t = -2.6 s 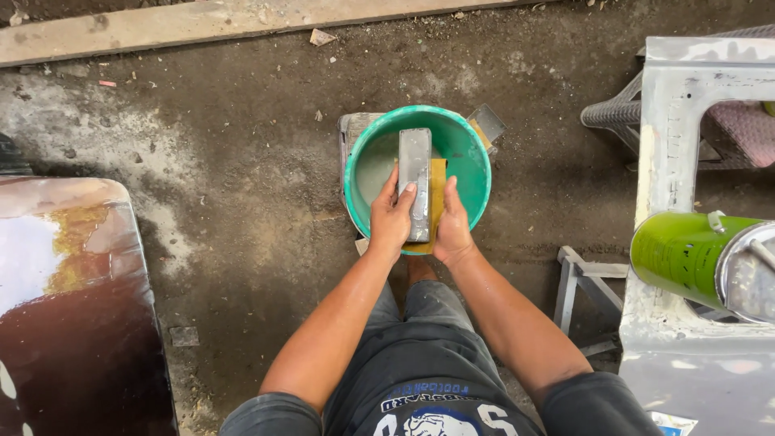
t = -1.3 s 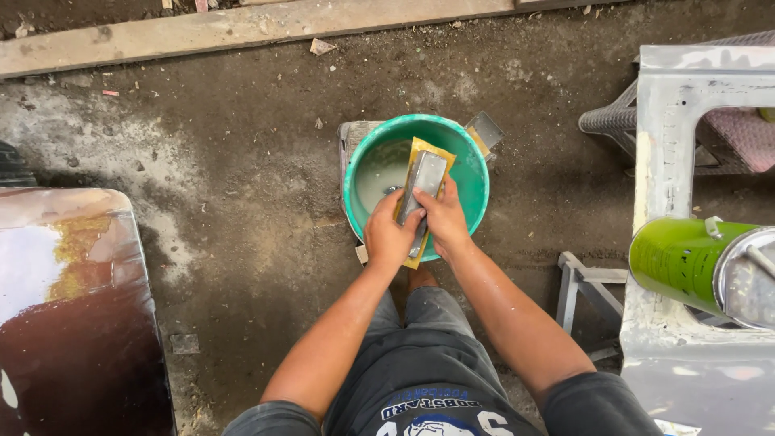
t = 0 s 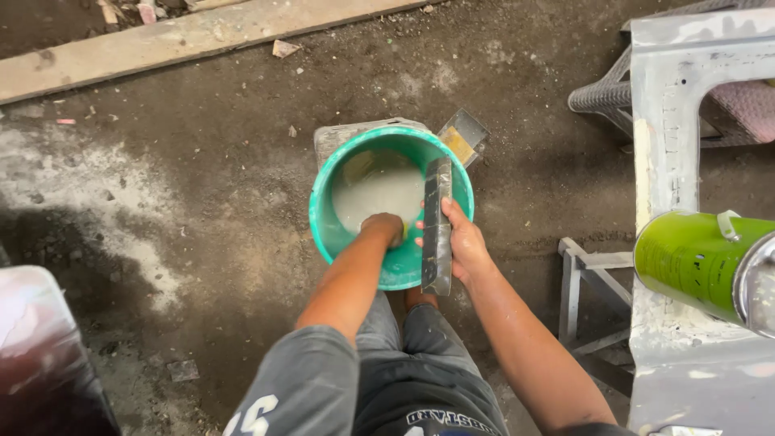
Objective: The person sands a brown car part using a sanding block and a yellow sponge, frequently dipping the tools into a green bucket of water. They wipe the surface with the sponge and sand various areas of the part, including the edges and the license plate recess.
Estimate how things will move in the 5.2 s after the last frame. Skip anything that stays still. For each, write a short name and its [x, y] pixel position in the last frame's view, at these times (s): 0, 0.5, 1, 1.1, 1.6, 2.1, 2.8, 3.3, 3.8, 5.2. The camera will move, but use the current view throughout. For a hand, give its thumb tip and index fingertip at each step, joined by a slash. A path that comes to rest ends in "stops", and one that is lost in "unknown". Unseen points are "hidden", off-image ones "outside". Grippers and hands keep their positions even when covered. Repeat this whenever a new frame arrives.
grey sanding block with yellow sandpaper: [437, 225] [433, 221] [442, 241] [431, 239] [338, 326] outside outside outside outside outside
yellow sponge: [402, 228] [433, 226] [428, 214] [417, 208] [300, 349] outside outside outside outside outside
left hand: [393, 237]/[393, 228] [460, 237]/[424, 205] [436, 211]/[420, 204] [428, 212]/[411, 204] [312, 352]/[272, 341] outside outside outside outside outside
right hand: [447, 197]/[429, 197] [443, 208]/[421, 201] [449, 217]/[423, 207] [440, 218]/[413, 213] [314, 300]/[277, 307] outside outside outside outside outside

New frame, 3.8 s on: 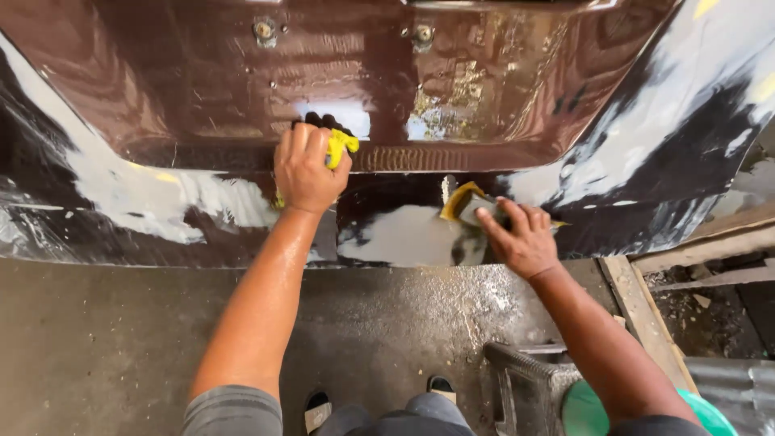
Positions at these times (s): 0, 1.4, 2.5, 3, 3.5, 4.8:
grey sanding block with yellow sandpaper: [487, 214] [411, 224] [479, 208] [412, 217] [373, 223] [377, 212]
yellow sponge: [338, 145] [407, 159] [364, 142] stops
left hand: [347, 149]/[334, 139] [414, 156]/[397, 151] [370, 136]/[356, 136] stops
right hand: [484, 236]/[470, 214] [429, 235]/[390, 224] [489, 227]/[462, 211] [435, 233]/[396, 222] [375, 231]/[340, 216] [395, 225]/[357, 210]

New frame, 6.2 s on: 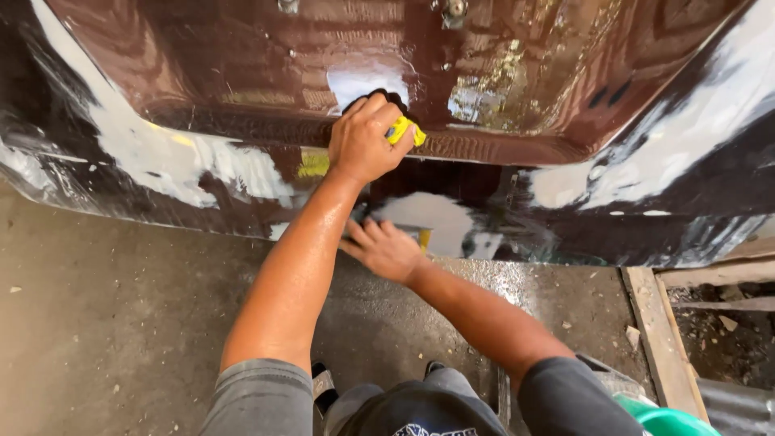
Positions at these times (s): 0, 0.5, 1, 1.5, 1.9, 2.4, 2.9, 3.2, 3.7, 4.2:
grey sanding block with yellow sandpaper: [390, 236] [454, 223] [473, 245] [388, 242] [483, 216] [485, 194] [387, 225] [504, 200] [407, 207] [403, 202]
right hand: [373, 249]/[340, 233] [471, 241]/[434, 227] [487, 260]/[449, 248] [367, 258]/[337, 243] [496, 235]/[456, 221] [491, 221]/[464, 200] [382, 234]/[349, 216] [508, 224]/[489, 201] [406, 221]/[374, 203] [419, 227]/[384, 202]

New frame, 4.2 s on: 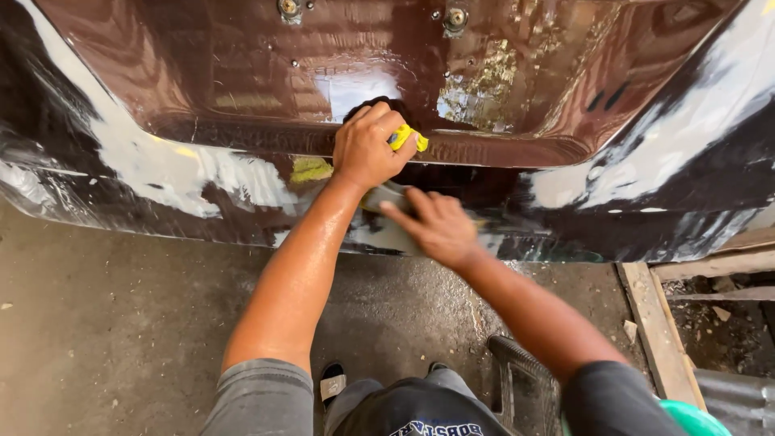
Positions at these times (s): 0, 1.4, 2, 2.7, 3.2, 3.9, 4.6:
grey sanding block with yellow sandpaper: [406, 208] [518, 212] [528, 213] [395, 224] [379, 223] [351, 245] [396, 204]
right hand: [421, 232]/[387, 208] [496, 225]/[517, 212] [505, 222]/[521, 215] [398, 242]/[403, 232] [385, 240]/[369, 218] [357, 260]/[340, 241] [393, 229]/[402, 206]

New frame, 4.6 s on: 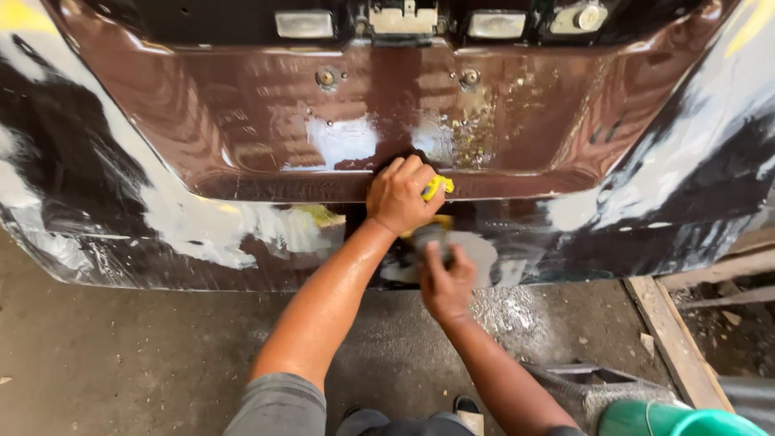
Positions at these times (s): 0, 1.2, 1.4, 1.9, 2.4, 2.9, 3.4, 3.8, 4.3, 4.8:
grey sanding block with yellow sandpaper: [431, 242] [529, 235] [390, 258] [513, 227] [520, 219] [415, 266] [396, 265] [504, 260] [381, 291] [485, 238]
yellow sponge: [437, 187] [426, 183] [425, 183] [425, 184] stops
left hand: [443, 188]/[428, 185] [433, 182]/[419, 179] [432, 183]/[418, 180] [431, 182]/[416, 180] stops
right hand: [429, 266]/[439, 244] [502, 245]/[538, 235] [401, 271]/[395, 261] [484, 243]/[512, 225] [493, 239]/[504, 215] [431, 284]/[408, 271] [399, 280]/[400, 268] [500, 271]/[505, 258] [391, 302]/[363, 286] [467, 255]/[483, 237]

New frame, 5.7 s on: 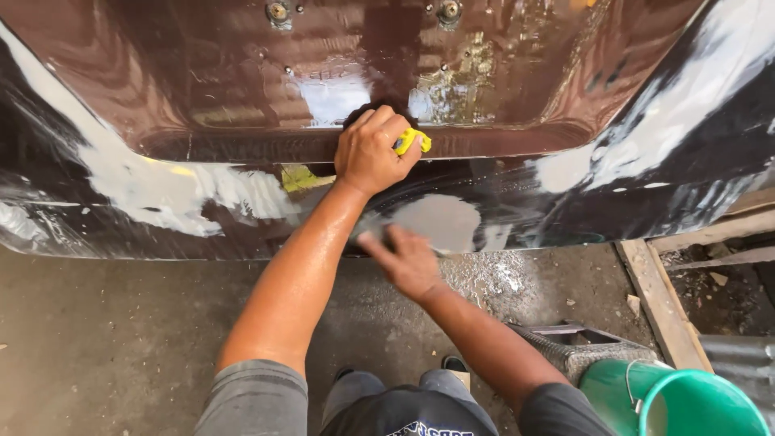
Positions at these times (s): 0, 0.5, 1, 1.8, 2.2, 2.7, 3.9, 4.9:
grey sanding block with yellow sandpaper: [379, 237] [533, 177] [412, 220] [457, 202] [381, 257] [390, 241] [585, 203] [371, 195]
yellow sponge: [412, 140] [415, 141] [409, 141] [409, 140] [408, 141] [409, 139] [546, 174] [238, 187]
left hand: [420, 138]/[404, 137] [420, 136]/[405, 135] [417, 139]/[401, 137] [417, 138]/[399, 137] [416, 137]/[399, 136] [417, 138]/[400, 137] [535, 181]/[533, 178] [244, 188]/[226, 183]
right hand: [394, 250]/[371, 232] [499, 195]/[534, 178] [433, 234]/[411, 222] [450, 227]/[443, 208] [395, 266]/[360, 256] [387, 259]/[352, 244] [557, 223]/[594, 196] [357, 215]/[376, 188]

